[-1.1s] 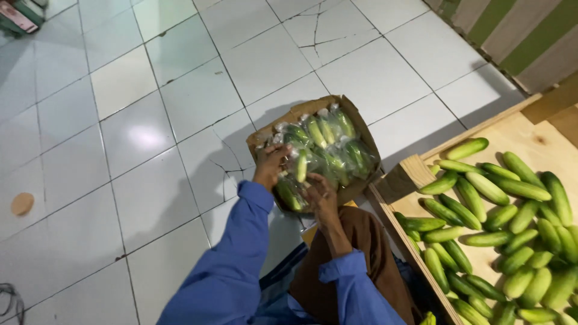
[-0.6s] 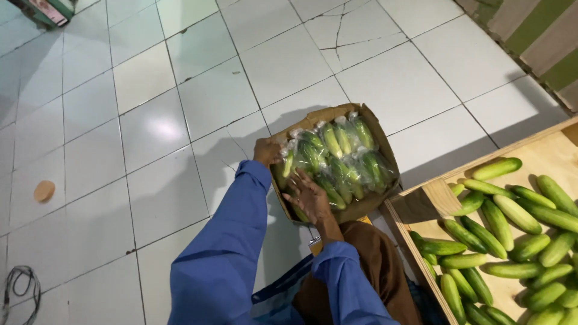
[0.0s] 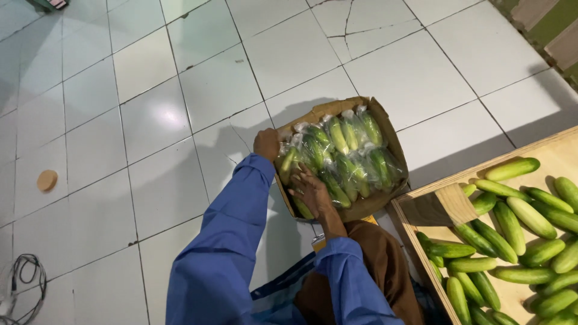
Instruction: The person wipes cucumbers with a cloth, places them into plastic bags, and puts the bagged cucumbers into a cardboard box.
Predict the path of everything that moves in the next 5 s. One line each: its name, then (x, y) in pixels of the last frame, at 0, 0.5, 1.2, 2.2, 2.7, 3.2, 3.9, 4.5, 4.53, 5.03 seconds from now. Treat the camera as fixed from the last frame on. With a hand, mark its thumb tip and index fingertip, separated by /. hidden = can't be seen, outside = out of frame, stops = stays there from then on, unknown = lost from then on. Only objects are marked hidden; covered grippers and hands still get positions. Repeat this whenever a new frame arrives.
pale green cucumber: (559, 320) (559, 320) (559, 320) (559, 320) (559, 320) (559, 320) outside outside outside outside
left hand: (275, 143)/(274, 141) (282, 153)/(282, 139) (282, 171)/(284, 153) (368, 228)/(372, 218) outside outside (492, 324)/(504, 322) outside outside outside/(511, 318)
right hand: (301, 174)/(299, 161) (298, 172)/(297, 160) (308, 173)/(300, 162) (378, 248)/(380, 232) outside outside outside outside outside outside

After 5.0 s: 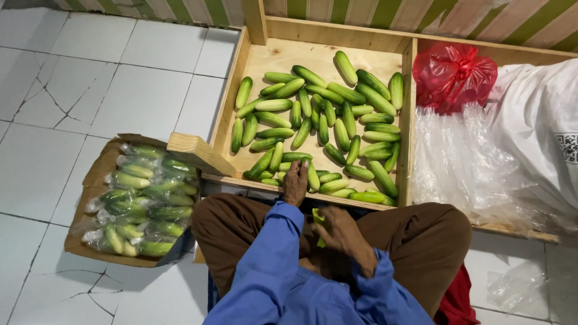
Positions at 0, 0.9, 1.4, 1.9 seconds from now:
pale green cucumber: (312, 176) (307, 184) (321, 204) (318, 205)
neon yellow cloth: (320, 226) (338, 204) (330, 184) (329, 188)
left hand: (305, 162)/(306, 162) (302, 170)/(306, 165) (315, 182)/(321, 180) (313, 181)/(320, 178)
right hand: (313, 226)/(319, 211) (335, 218)/(338, 205) (340, 189)/(339, 181) (343, 200)/(336, 180)

